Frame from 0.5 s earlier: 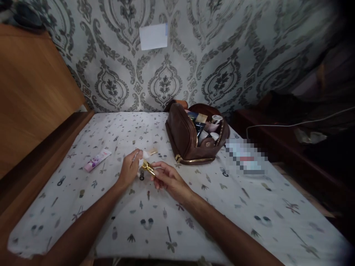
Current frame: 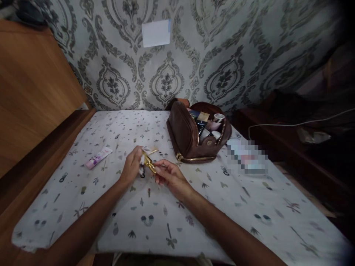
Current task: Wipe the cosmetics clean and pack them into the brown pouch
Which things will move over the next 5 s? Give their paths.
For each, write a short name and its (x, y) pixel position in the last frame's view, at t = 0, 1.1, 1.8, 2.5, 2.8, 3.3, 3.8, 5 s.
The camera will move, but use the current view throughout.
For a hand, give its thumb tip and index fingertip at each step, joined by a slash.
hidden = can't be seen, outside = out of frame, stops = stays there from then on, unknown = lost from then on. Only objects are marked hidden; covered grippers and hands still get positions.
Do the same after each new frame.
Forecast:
gold cosmetic bottle: (150, 164) (151, 160) (156, 172) (154, 172) (150, 169) (147, 163) (154, 155) (184, 153)
white wipe: (142, 164) (139, 157) (148, 161) (147, 164) (144, 168) (149, 175) (154, 183) (162, 168)
left hand: (143, 149)/(145, 156) (136, 142)/(144, 147) (156, 161)/(155, 155) (144, 151)/(148, 153) (150, 156)/(148, 157) unknown
right hand: (155, 168)/(154, 166) (156, 166)/(154, 161) (156, 167)/(151, 168) (154, 168)/(154, 171) (153, 168)/(151, 173) (154, 168)/(152, 171) (155, 166)/(160, 170) (179, 157)/(175, 152)

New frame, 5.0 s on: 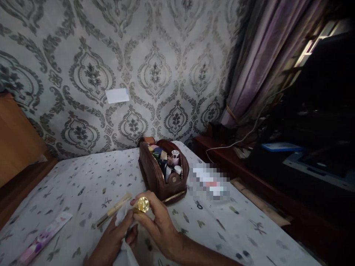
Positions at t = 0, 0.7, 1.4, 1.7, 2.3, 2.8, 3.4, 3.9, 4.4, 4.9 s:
gold cosmetic bottle: (143, 205) (174, 145) (155, 147) (151, 148) (152, 150) (152, 152) hidden hidden hidden hidden
white wipe: (125, 229) (147, 172) (144, 175) (144, 175) (145, 175) (145, 175) (146, 174) (144, 177) (145, 178) (142, 183)
left hand: (134, 207)/(132, 230) (135, 174)/(152, 159) (140, 174)/(148, 161) (140, 173)/(148, 160) (142, 174)/(149, 160) (140, 175)/(150, 159) (141, 174)/(151, 158) (143, 173)/(144, 163) (145, 170)/(146, 163) (142, 182)/(142, 170)
right hand: (137, 212)/(135, 205) (172, 150)/(171, 145) (155, 149)/(153, 147) (152, 152)/(151, 151) (153, 150)/(150, 151) (152, 152)/(151, 151) (153, 157)/(152, 157) (154, 149)/(153, 152) (157, 150)/(157, 153) (159, 144)/(158, 148)

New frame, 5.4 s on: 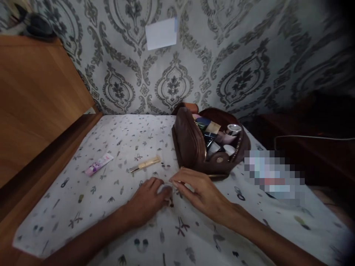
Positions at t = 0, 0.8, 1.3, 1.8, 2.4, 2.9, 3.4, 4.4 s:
white wipe: (168, 194) hidden hidden (171, 170) (165, 169) (151, 161) (174, 171) (152, 160)
pink and white tube: (99, 164) (104, 164) (173, 177) (176, 191) (171, 194) (163, 189) (175, 188) (163, 188)
left hand: (167, 201)/(171, 191) (99, 164)/(99, 162) (167, 189)/(175, 174) (176, 172)/(173, 169) (164, 164)/(164, 159) (161, 158)/(154, 154) (173, 173)/(175, 159) (160, 158)/(157, 160)
right hand: (175, 179)/(170, 186) (150, 190)/(150, 195) (188, 178)/(167, 165) (177, 198)/(164, 181) (169, 178)/(165, 191) (171, 199)/(163, 194) (186, 186)/(170, 177) (169, 195)/(164, 185)

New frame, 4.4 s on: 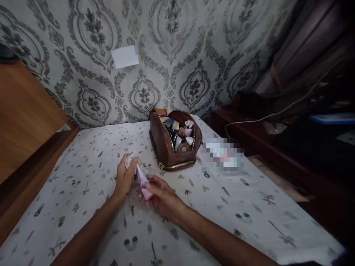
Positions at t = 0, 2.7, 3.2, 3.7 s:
white wipe: (131, 161) hidden hidden (147, 170)
pink and white tube: (143, 182) (180, 119) (177, 120) (180, 119)
right hand: (145, 183)/(143, 179) (184, 114)/(179, 117) (178, 119)/(174, 120) (185, 108)/(179, 108)

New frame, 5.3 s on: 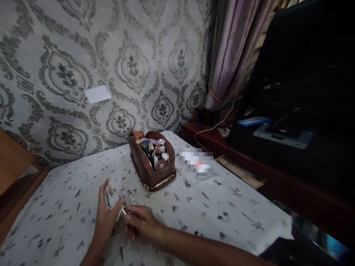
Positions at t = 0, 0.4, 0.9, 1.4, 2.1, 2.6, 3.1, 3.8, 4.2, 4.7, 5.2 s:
white wipe: (113, 199) (100, 207) (102, 209) (113, 206) (119, 212) (102, 208) (122, 216) (104, 212) (104, 217) (119, 224) (116, 227)
slim beige tube with silver cap: (120, 206) (112, 214) (114, 210) (117, 198) (114, 196) (114, 210) (116, 199) (117, 211) (111, 212) (115, 198) (113, 202)
left hand: (123, 193)/(108, 181) (104, 190)/(104, 200) (103, 190)/(106, 196) (109, 192)/(117, 191) (115, 196)/(122, 193) (97, 191)/(103, 194) (120, 198)/(123, 195) (100, 191)/(106, 198) (94, 192)/(107, 204) (128, 207)/(130, 208) (122, 202)/(127, 210)
right hand: (123, 215)/(120, 219) (121, 228)/(116, 231) (128, 212)/(120, 219) (123, 214)/(123, 210) (121, 218)/(122, 213) (118, 223)/(120, 221) (120, 222)/(126, 214) (123, 224)/(122, 222) (117, 222)/(119, 236) (121, 217)/(121, 221) (120, 217)/(123, 221)

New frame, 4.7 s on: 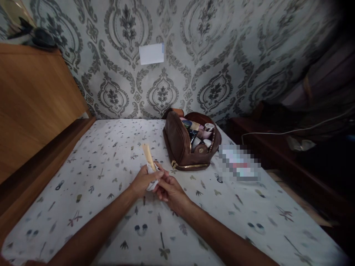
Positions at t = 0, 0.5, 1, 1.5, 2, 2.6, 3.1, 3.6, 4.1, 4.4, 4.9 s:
white wipe: (153, 181) (151, 182) (145, 175) (142, 175) (149, 181) (149, 198) (142, 178) (135, 168) (156, 187) (159, 190) (140, 168)
slim beige tube with silver cap: (150, 160) (148, 163) (143, 166) (147, 174) (146, 164) (161, 178) (166, 169) (147, 173) (152, 162) (161, 161) (151, 174)
left hand: (165, 172)/(163, 173) (160, 166)/(160, 174) (150, 156)/(149, 166) (147, 153)/(144, 165) (153, 160)/(153, 171) (169, 193)/(161, 193) (157, 172)/(154, 172) (136, 149)/(139, 159) (160, 168)/(162, 168) (168, 174)/(167, 177) (141, 148)/(147, 155)
right hand: (155, 177)/(151, 180) (155, 176)/(153, 180) (153, 184)/(155, 184) (154, 189)/(156, 187) (149, 189)/(155, 188) (159, 176)/(163, 175) (168, 165)/(173, 166) (153, 180)/(155, 186) (156, 176)/(159, 182) (161, 173)/(163, 178) (155, 182)/(158, 190)

